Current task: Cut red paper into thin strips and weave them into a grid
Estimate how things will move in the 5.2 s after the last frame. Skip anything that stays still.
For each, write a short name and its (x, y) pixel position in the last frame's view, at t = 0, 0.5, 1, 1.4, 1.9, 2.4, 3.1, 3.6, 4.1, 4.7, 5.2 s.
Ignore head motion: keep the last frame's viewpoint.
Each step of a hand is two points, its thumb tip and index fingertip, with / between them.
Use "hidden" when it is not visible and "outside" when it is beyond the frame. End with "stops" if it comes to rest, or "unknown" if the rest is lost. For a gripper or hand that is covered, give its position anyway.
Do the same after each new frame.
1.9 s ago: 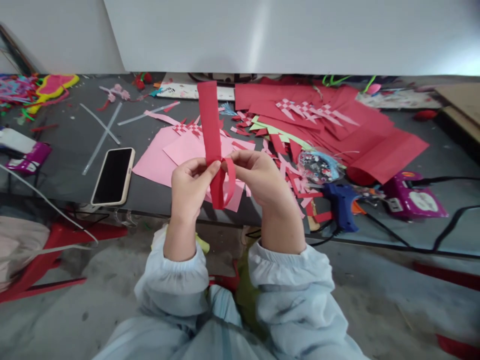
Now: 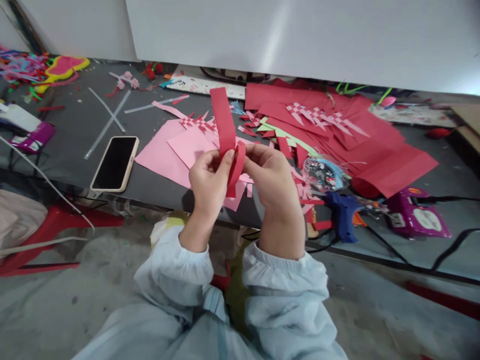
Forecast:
wide red paper strip: (227, 138) (226, 144) (221, 141) (219, 141) (225, 149) (224, 168) (230, 155) (227, 146) (228, 149) (229, 147) (227, 146)
narrow red paper strip: (239, 164) (246, 164) (235, 162) (240, 161) (257, 167) (286, 122) (242, 145) (251, 162) (244, 166) stops
left hand: (233, 149)/(231, 157) (237, 152)/(231, 157) (231, 151)/(228, 153) (228, 148)/(224, 152) (239, 153)/(230, 157) (234, 153)/(224, 161) (241, 155)/(229, 163) (241, 152)/(230, 159) (240, 155)/(230, 159) (242, 153)/(232, 156) (239, 150)/(230, 152)
right hand: (228, 156)/(234, 158) (233, 154)/(237, 155) (230, 157)/(234, 157) (228, 153)/(233, 153) (243, 142)/(241, 146) (280, 121)/(243, 152) (233, 162)/(240, 161) (236, 154)/(241, 157) (238, 158)/(240, 158) (236, 163)/(240, 160) (235, 158)/(240, 159)

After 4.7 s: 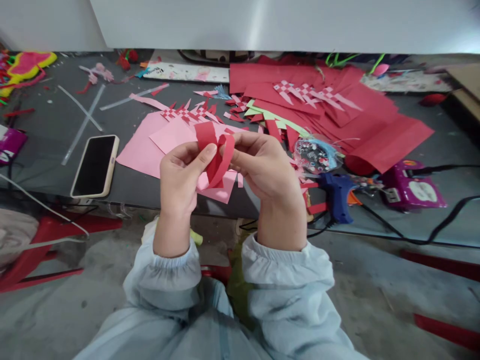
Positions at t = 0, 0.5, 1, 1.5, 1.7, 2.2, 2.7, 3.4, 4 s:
wide red paper strip: (208, 139) (204, 137) (206, 138) (202, 137) (206, 138) (205, 135) (202, 133) (196, 130) (208, 136)
left hand: (221, 144)/(213, 148) (217, 141)/(210, 144) (220, 144)/(211, 146) (216, 142)/(206, 144) (216, 144)/(208, 144) (215, 141)/(205, 143) (214, 139)/(201, 143) (206, 135)/(198, 141) (226, 147)/(212, 143)
right hand: (216, 155)/(222, 152) (213, 151)/(221, 150) (212, 151)/(220, 150) (211, 155)/(217, 153) (211, 154)/(218, 154) (208, 145)/(222, 155) (210, 152)/(217, 153) (211, 147)/(219, 151) (218, 150)/(223, 151)

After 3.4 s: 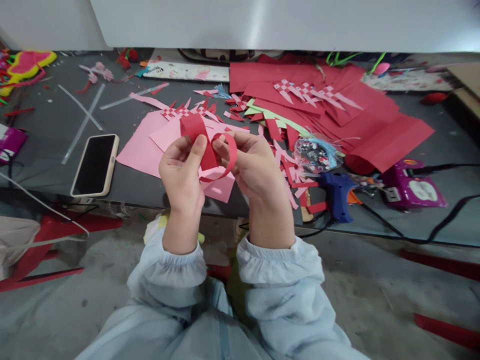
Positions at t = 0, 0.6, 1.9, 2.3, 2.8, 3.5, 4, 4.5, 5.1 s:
wide red paper strip: (196, 129) (207, 135) (205, 133) (202, 132) (206, 131) (202, 128) (193, 129) (221, 153) (216, 144)
narrow red paper strip: (233, 154) (225, 156) (240, 153) (220, 155) (237, 153) (235, 156) (234, 156) (240, 163) (223, 169)
left hand: (206, 134)/(197, 140) (225, 146)/(212, 142) (221, 142)/(207, 140) (218, 141)/(203, 139) (220, 142)/(205, 138) (215, 141)/(203, 138) (204, 142)/(195, 137) (197, 182)/(190, 159) (234, 165)/(225, 176)
right hand: (211, 146)/(218, 150) (218, 149)/(223, 150) (214, 150)/(225, 154) (214, 156)/(219, 155) (212, 150)/(227, 155) (210, 151)/(225, 155) (219, 149)/(227, 151) (240, 151)/(237, 147) (225, 151)/(214, 145)

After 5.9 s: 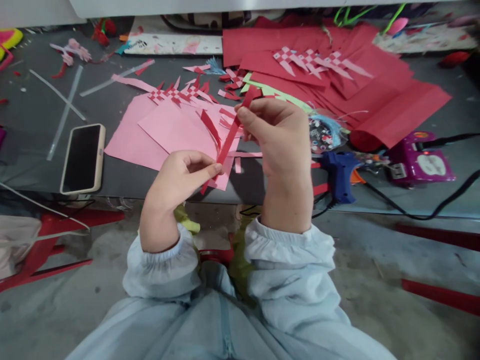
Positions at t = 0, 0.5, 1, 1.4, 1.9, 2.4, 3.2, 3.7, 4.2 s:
narrow red paper strip: (230, 138) (253, 129) (207, 130) (205, 117) (214, 123) (228, 132) stops
left hand: (232, 167)/(222, 173) (232, 172)/(220, 177) (211, 137)/(206, 149) (207, 136)/(204, 140) (218, 153)/(207, 139) (232, 159)/(219, 165) (238, 156)/(231, 170) (237, 155)/(224, 161) (237, 155)/(228, 164)
right hand: (234, 108)/(239, 115) (274, 93)/(277, 90) (209, 141)/(214, 141) (203, 139)/(204, 153) (201, 137)/(217, 148) (218, 127)/(228, 139) (216, 129)/(231, 142) (220, 119)/(231, 138) (225, 115)/(231, 136)

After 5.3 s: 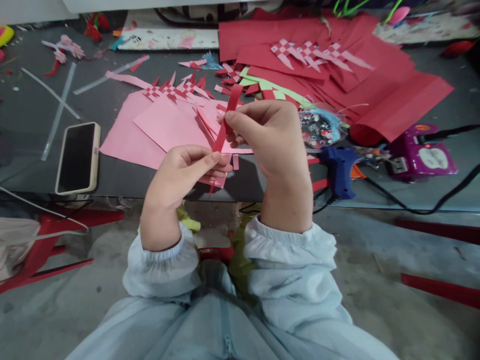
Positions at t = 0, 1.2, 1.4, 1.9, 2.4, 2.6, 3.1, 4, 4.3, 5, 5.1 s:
narrow red paper strip: (226, 124) (232, 112) (234, 110) (236, 128) (232, 126) (227, 128) (209, 157) (211, 149) (211, 149) (198, 147) (191, 146)
left hand: (231, 149)/(226, 163) (232, 150)/(218, 156) (226, 143)/(215, 152) (207, 131)/(205, 138) (204, 132)/(199, 131) (198, 128)/(195, 130) (196, 147)/(191, 147) (198, 134)/(195, 138) (198, 135)/(195, 138) (181, 128)/(179, 142) (173, 126)/(171, 143)
right hand: (220, 111)/(228, 132) (212, 134)/(225, 145) (213, 129)/(224, 143) (213, 135)/(218, 139) (202, 127)/(210, 135) (196, 131)/(206, 136) (209, 136)/(201, 147) (190, 142)/(205, 150) (190, 142)/(204, 151) (192, 155)/(202, 159) (195, 159)/(205, 161)

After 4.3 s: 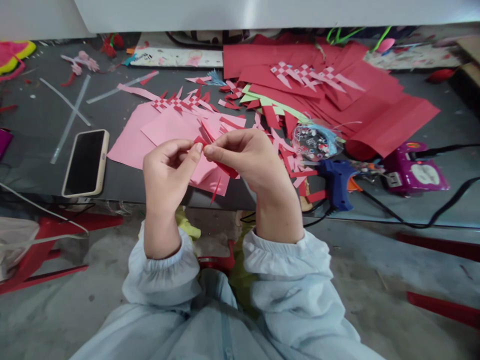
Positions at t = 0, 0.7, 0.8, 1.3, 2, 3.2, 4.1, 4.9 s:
wide red paper strip: (208, 133) (208, 133) (208, 133) (208, 133) (208, 133) (215, 166) (216, 170) (193, 174)
narrow red paper strip: (215, 158) (203, 156) (197, 155) (189, 153) (192, 150) (232, 124) stops
folded pink paper strip: hidden hidden hidden hidden hidden hidden (243, 117) (219, 145)
left hand: (204, 146)/(200, 147) (189, 139)/(185, 151) (181, 136)/(178, 151) (165, 138)/(168, 151) (171, 136)/(177, 147) (215, 156)/(215, 149) (214, 181)/(209, 162) (185, 181)/(189, 174)
right hand: (197, 152)/(209, 160) (198, 163)/(207, 167) (200, 168)/(209, 170) (206, 171)/(215, 175) (217, 161)/(229, 171) (233, 132)/(233, 151) (230, 131)/(235, 140) (240, 133)/(241, 146)

